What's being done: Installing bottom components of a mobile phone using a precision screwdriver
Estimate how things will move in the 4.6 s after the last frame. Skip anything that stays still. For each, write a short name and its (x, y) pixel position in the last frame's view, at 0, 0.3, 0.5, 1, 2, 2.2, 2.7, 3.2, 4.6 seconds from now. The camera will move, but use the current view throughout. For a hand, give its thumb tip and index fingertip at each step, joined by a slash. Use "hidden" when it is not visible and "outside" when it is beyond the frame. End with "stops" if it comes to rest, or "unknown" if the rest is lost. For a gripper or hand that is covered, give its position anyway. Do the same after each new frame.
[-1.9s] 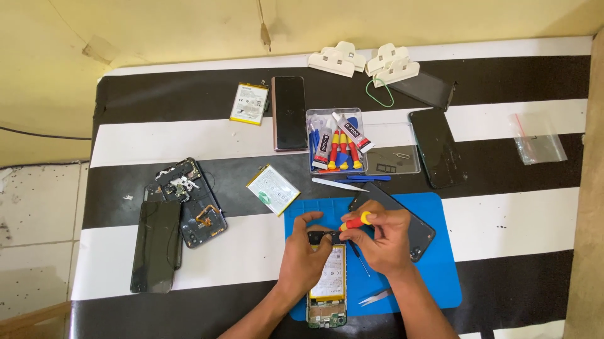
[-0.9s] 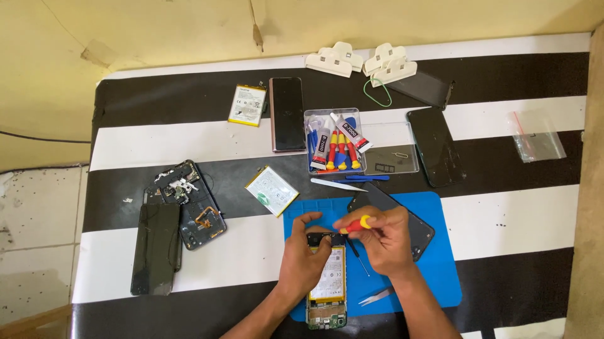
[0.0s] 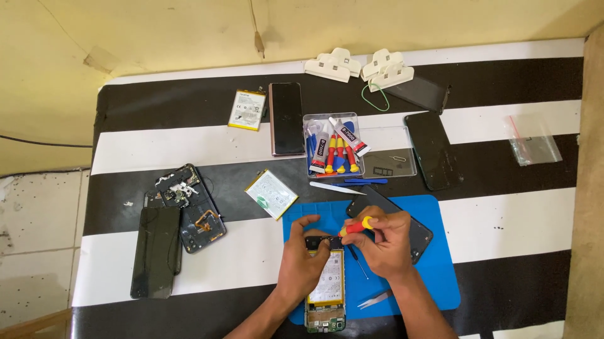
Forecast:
red and yellow precision screwdriver: (355, 228) (351, 235) (350, 232) (352, 228) (353, 232) (350, 240) (345, 239) (354, 223) (375, 207)
left hand: (329, 239)/(319, 220) (329, 240)/(317, 220) (330, 241)/(318, 217) (330, 241)/(316, 216) (330, 243)/(316, 213) (329, 244)/(313, 210) (329, 245)/(313, 211) (328, 242)/(312, 209) (325, 243)/(314, 214)
right hand: (344, 240)/(370, 219) (349, 235)/(350, 235) (346, 241)/(363, 227) (357, 241)/(367, 226) (358, 235)/(366, 229) (355, 242)/(361, 239) (340, 246)/(349, 235) (344, 235)/(366, 214) (364, 218)/(393, 192)

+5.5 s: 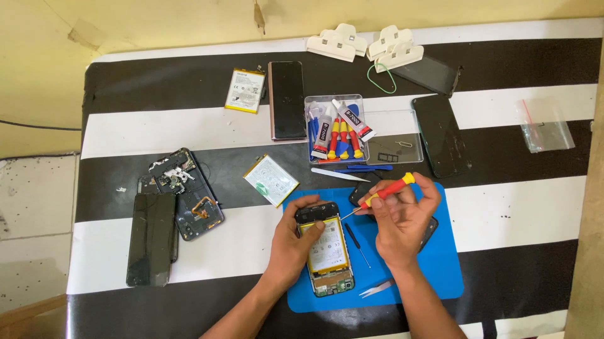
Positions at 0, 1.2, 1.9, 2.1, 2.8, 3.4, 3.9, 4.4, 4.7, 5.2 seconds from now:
red and yellow precision screwdriver: (386, 192) (385, 192) (384, 193) (384, 192) (387, 212) (378, 218) (385, 216) (407, 217) (391, 235) (375, 244)
left hand: (323, 223)/(318, 201) (324, 228)/(322, 211) (324, 228)/(321, 209) (324, 229)/(320, 210) (312, 221)/(307, 199) (313, 226)/(316, 196) (341, 244)/(347, 236) (347, 242)/(350, 240) (339, 235)/(346, 232) (331, 224)/(329, 203)
right hand: (374, 201)/(408, 177) (373, 201)/(407, 179) (373, 202)/(405, 177) (374, 202)/(406, 177) (375, 221)/(402, 198) (373, 225)/(399, 202) (377, 224)/(408, 202) (399, 222)/(437, 204) (379, 243)/(411, 223) (362, 251)/(389, 237)

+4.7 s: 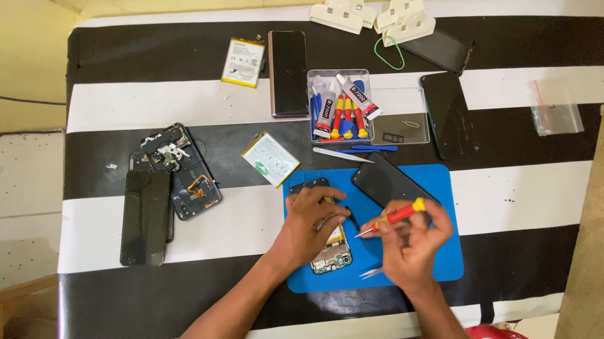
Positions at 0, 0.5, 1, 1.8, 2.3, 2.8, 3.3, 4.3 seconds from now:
red and yellow precision screwdriver: (396, 217) (380, 226) (377, 229) (358, 237) (355, 241) (345, 248) (373, 234) (363, 246)
left hand: (342, 216)/(349, 213) (333, 205)/(331, 184) (333, 205)/(331, 188) stops
right hand: (383, 225)/(418, 204) (366, 233)/(395, 218) (362, 236)/(393, 229) (341, 245)/(371, 230) (340, 249)/(368, 235) (339, 252)/(345, 245) (361, 240)/(389, 232) (359, 249)/(367, 242)

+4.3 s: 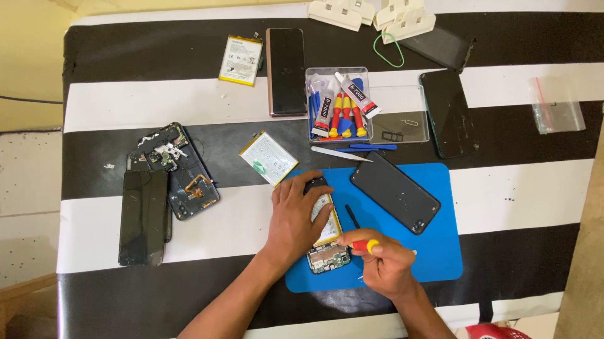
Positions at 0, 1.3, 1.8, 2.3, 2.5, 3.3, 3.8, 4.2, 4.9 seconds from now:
red and yellow precision screwdriver: (361, 246) (364, 234) (367, 231) (368, 230) (369, 231) (370, 231) (357, 247) (363, 240) (360, 235)
left hand: (331, 204)/(330, 189) (338, 232)/(339, 193) (337, 232)/(340, 193) (326, 209)/(334, 186) (324, 206)/(331, 183) (325, 210)/(331, 186) stops
right hand: (358, 249)/(365, 242) (354, 243)/(372, 227) (353, 240)/(377, 225) (355, 241)/(381, 226) (355, 240)/(382, 228) (356, 239)/(384, 228) (354, 258)/(364, 247) (349, 251)/(374, 233) (355, 242)/(371, 227)

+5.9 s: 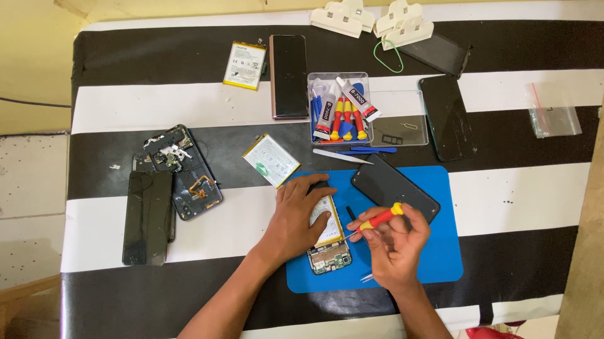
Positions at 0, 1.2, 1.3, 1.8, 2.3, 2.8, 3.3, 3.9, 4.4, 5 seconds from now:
red and yellow precision screwdriver: (378, 219) (371, 222) (371, 223) (367, 226) (369, 225) (371, 218) (374, 212) stops
right hand: (367, 232)/(398, 207) (360, 236)/(386, 216) (359, 236)/(385, 217) (357, 237)/(381, 220) (358, 237)/(384, 217) (358, 231)/(386, 206) (360, 225)/(389, 195) (360, 222)/(386, 193) stops

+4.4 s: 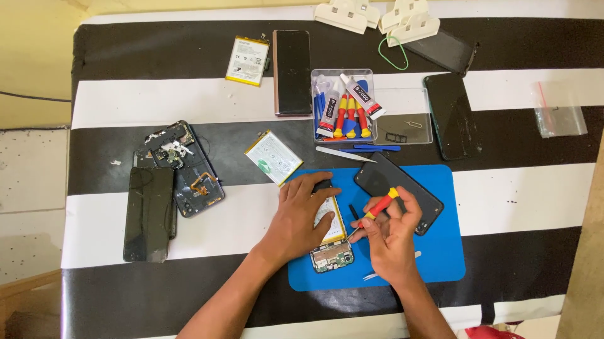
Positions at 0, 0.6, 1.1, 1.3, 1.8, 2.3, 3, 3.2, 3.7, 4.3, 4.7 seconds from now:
red and yellow precision screwdriver: (377, 208) (376, 208) (376, 208) (377, 207) (382, 209) (366, 208) (341, 184) (339, 183) (334, 180) (337, 183) (349, 197)
small metal tweezers: (371, 276) (371, 276) (371, 276) (371, 276) (371, 276) (371, 276) (396, 260) (369, 235) (356, 230) (372, 228) (376, 229)
left hand: (331, 214)/(338, 190) (331, 213)/(338, 192) (331, 213)/(339, 191) (332, 213)/(339, 191) (338, 222)/(348, 221) (353, 233)/(350, 229) (343, 211)/(343, 205) (343, 211)/(342, 207) (341, 208)/(340, 206) (342, 209)/(342, 203) (348, 220)/(347, 214)
right hand: (364, 221)/(393, 190) (363, 220)/(390, 189) (363, 219)/(390, 189) (363, 219)/(390, 189) (370, 220)/(401, 189) (353, 227)/(378, 189) (395, 265)/(395, 253) (378, 241)/(371, 229) (364, 232)/(361, 223) (377, 237)/(374, 222) (371, 230)/(373, 207)

